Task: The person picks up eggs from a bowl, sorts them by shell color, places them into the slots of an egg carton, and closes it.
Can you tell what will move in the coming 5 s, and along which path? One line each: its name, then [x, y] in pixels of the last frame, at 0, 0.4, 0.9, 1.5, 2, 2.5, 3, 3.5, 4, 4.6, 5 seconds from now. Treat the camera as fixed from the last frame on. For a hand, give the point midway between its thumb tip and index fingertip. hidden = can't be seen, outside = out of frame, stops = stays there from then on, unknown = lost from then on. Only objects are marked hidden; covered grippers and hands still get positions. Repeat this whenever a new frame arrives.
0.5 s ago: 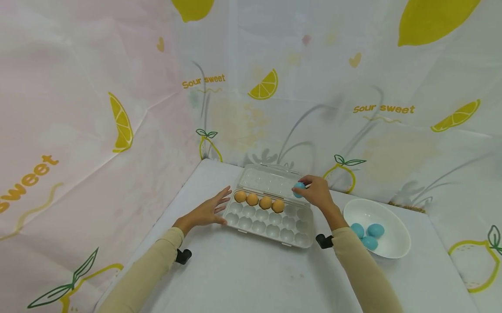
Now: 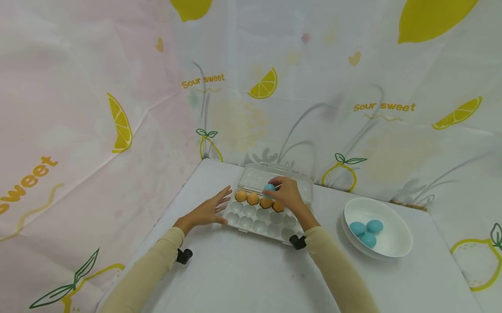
blue egg: [269, 190] [253, 196] [243, 203] [236, 206] stops
right hand: [262, 189] [244, 195] [235, 201] [229, 204] [229, 204] [242, 200] [293, 184] [345, 190] [371, 212] [369, 227] [374, 224]

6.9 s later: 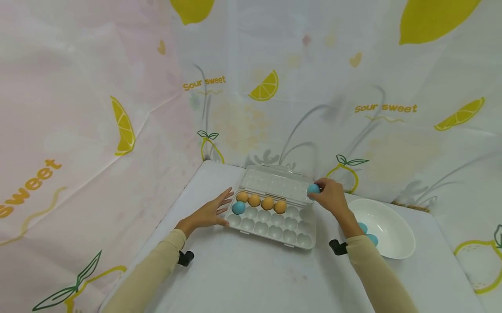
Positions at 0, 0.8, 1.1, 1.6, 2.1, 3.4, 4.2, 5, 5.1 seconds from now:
blue egg: [314, 190] [264, 205] [255, 208] [252, 210] stops
right hand: [308, 190] [258, 205] [248, 209] [246, 210] [245, 210] [336, 182] [367, 209] [360, 226] [358, 227]

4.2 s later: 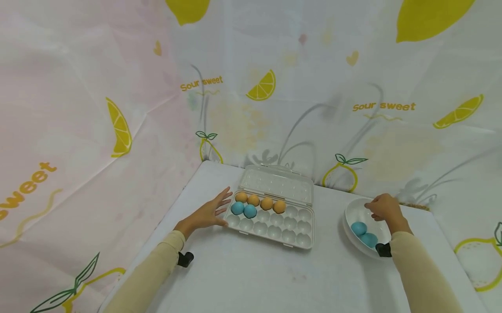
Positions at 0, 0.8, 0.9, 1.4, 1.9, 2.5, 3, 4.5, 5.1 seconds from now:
blue egg: [358, 229] [358, 229] [358, 229] [361, 228] [359, 208] [332, 189] [301, 195] [263, 214] [263, 214]
right hand: [366, 208] [359, 225] [358, 226] [358, 222] [355, 204] [328, 187] [295, 194] [258, 214] [279, 192]

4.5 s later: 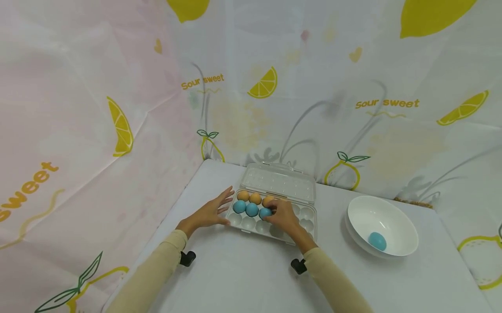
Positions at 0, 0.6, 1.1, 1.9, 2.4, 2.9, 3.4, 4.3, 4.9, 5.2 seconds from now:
blue egg: [377, 242] [377, 242] [377, 242] [377, 242] [374, 241] [372, 239] [368, 221] [319, 206] [286, 210] [279, 215]
right hand: [260, 212] [281, 191] [334, 182] [372, 219] [369, 234] [368, 232] [363, 215] [314, 199] [281, 207] [275, 211]

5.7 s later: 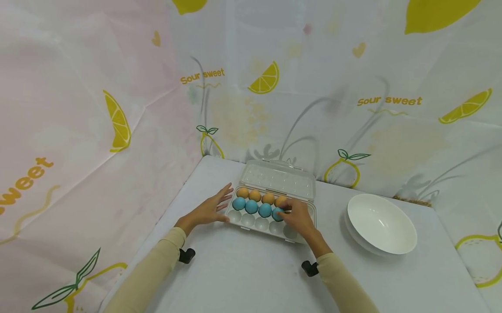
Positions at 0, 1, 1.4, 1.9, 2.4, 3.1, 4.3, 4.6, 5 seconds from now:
plastic egg carton with hinged lid: [275, 202] [275, 202] [275, 202] [275, 202] [275, 201] [275, 198] [273, 207] [273, 211] [272, 213]
left hand: [226, 203] [230, 183] [234, 163] [232, 164] [236, 166] [236, 160] [236, 173] [240, 192] [247, 213]
right hand: [273, 211] [316, 170] [333, 157] [322, 174] [313, 182] [321, 174] [316, 194] [301, 208] [286, 224]

